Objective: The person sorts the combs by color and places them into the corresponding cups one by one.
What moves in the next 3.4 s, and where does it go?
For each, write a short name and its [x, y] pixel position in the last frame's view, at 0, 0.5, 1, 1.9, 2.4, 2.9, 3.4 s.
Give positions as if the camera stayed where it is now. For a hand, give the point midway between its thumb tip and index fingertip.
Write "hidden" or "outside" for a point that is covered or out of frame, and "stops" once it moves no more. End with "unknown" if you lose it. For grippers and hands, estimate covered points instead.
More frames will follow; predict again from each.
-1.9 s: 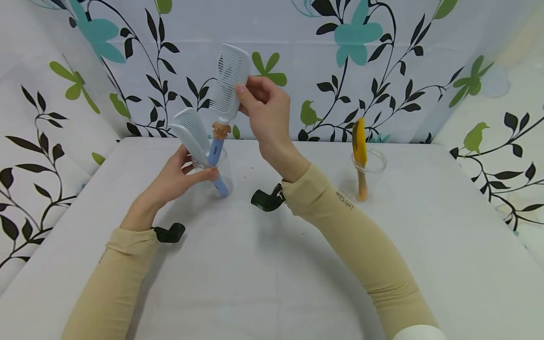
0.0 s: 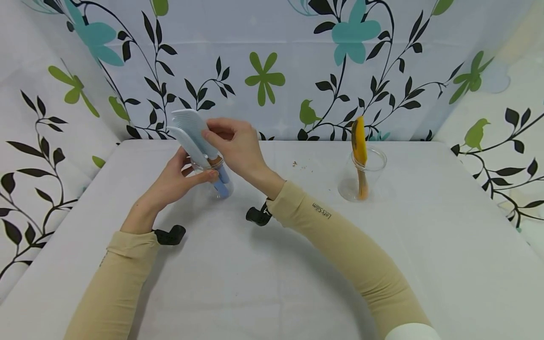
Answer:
right hand: [199, 129] [203, 130] [206, 138] [215, 144] [240, 156] [279, 166] [316, 177]

